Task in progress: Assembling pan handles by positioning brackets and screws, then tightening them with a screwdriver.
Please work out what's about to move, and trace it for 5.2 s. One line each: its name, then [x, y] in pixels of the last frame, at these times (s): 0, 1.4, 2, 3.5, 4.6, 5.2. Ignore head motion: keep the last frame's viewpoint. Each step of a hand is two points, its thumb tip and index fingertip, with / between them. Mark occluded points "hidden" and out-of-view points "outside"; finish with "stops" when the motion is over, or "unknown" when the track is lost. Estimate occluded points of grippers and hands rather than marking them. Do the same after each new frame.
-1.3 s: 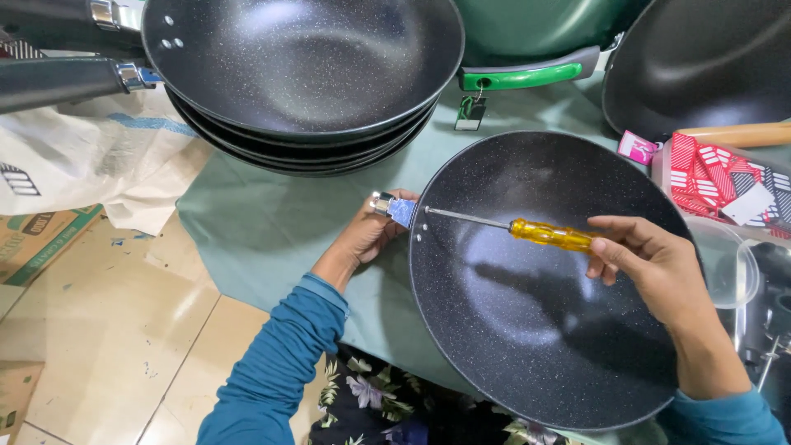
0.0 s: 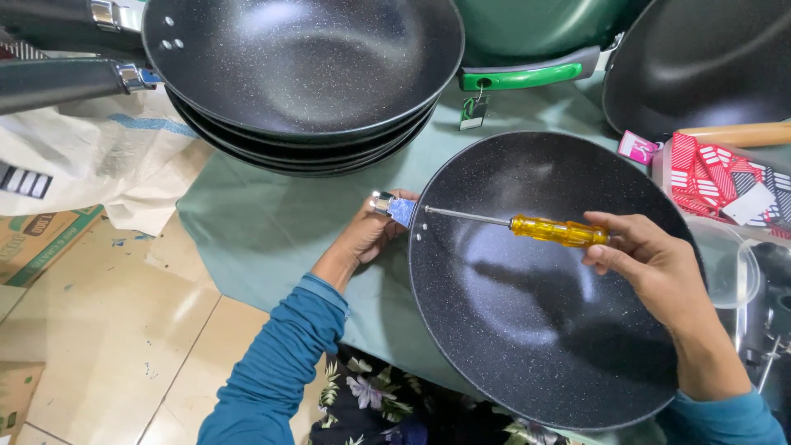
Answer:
yellow-handled screwdriver: [525, 226] [530, 232] [524, 241] stops
left hand: [414, 209]/[418, 201] [411, 214]/[418, 205] [398, 239]/[422, 218] [402, 237]/[413, 217] [407, 235]/[418, 219] [409, 235]/[419, 219]
right hand: [593, 255]/[588, 217] [596, 254]/[585, 233] [594, 258]/[581, 239] [597, 255]/[580, 245] [593, 259]/[586, 233] [597, 256]/[590, 237]

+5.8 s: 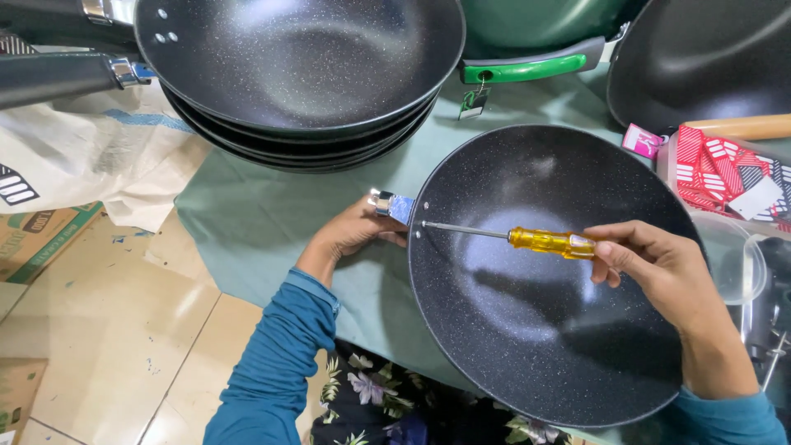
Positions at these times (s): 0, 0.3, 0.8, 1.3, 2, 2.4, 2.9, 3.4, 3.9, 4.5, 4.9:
right hand: [601, 249]/[585, 238] [592, 261]/[586, 228] [593, 264]/[587, 230] [591, 264]/[587, 229] [595, 254]/[582, 234] [595, 259]/[592, 237] [597, 254]/[583, 232] [593, 260]/[583, 231] [593, 257]/[580, 227] stops

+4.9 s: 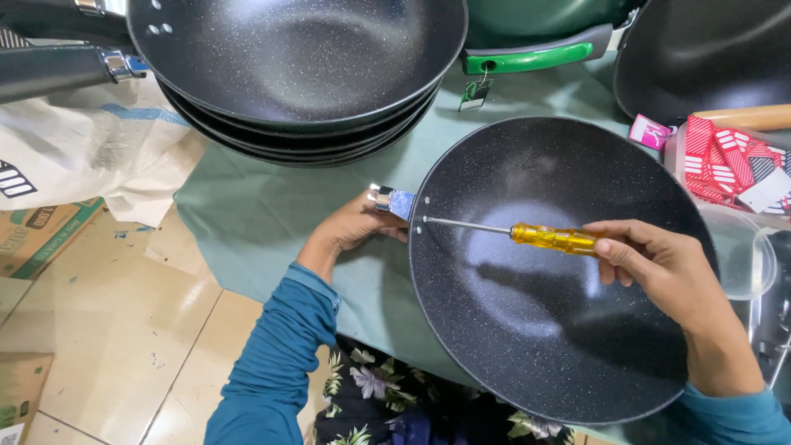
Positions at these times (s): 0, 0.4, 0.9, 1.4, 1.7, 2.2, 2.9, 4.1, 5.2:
right hand: [601, 247]/[584, 232] [588, 264]/[582, 227] [589, 263]/[577, 231] [597, 251]/[576, 233] [592, 261]/[582, 220] [594, 259]/[584, 232] [600, 253]/[594, 228] [594, 257]/[593, 218] [588, 261]/[578, 227]

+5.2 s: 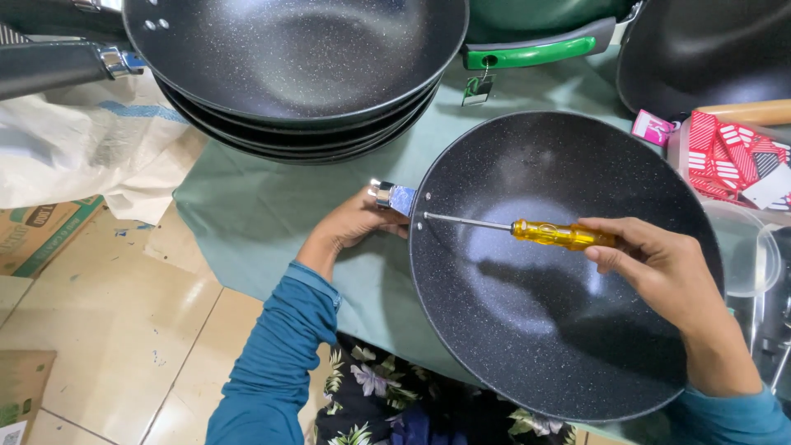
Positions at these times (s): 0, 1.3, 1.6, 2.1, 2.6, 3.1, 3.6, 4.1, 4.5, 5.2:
right hand: [590, 258]/[580, 223] [599, 245]/[576, 228] [612, 241]/[589, 218] [607, 246]/[584, 223] [609, 239]/[589, 218] stops

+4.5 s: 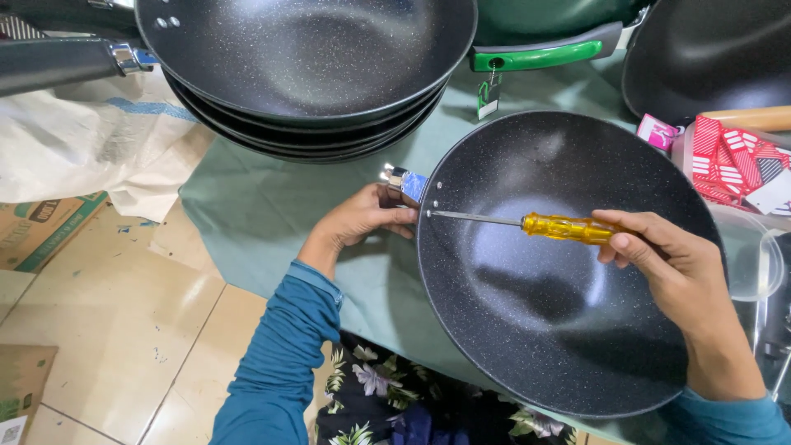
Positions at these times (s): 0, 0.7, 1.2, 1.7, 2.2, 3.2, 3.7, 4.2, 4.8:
right hand: [614, 240]/[597, 217] [613, 242]/[596, 219] [601, 261]/[587, 213] [613, 242]/[607, 225] [620, 241]/[613, 218] [616, 254]/[612, 217] [616, 258]/[615, 219] stops

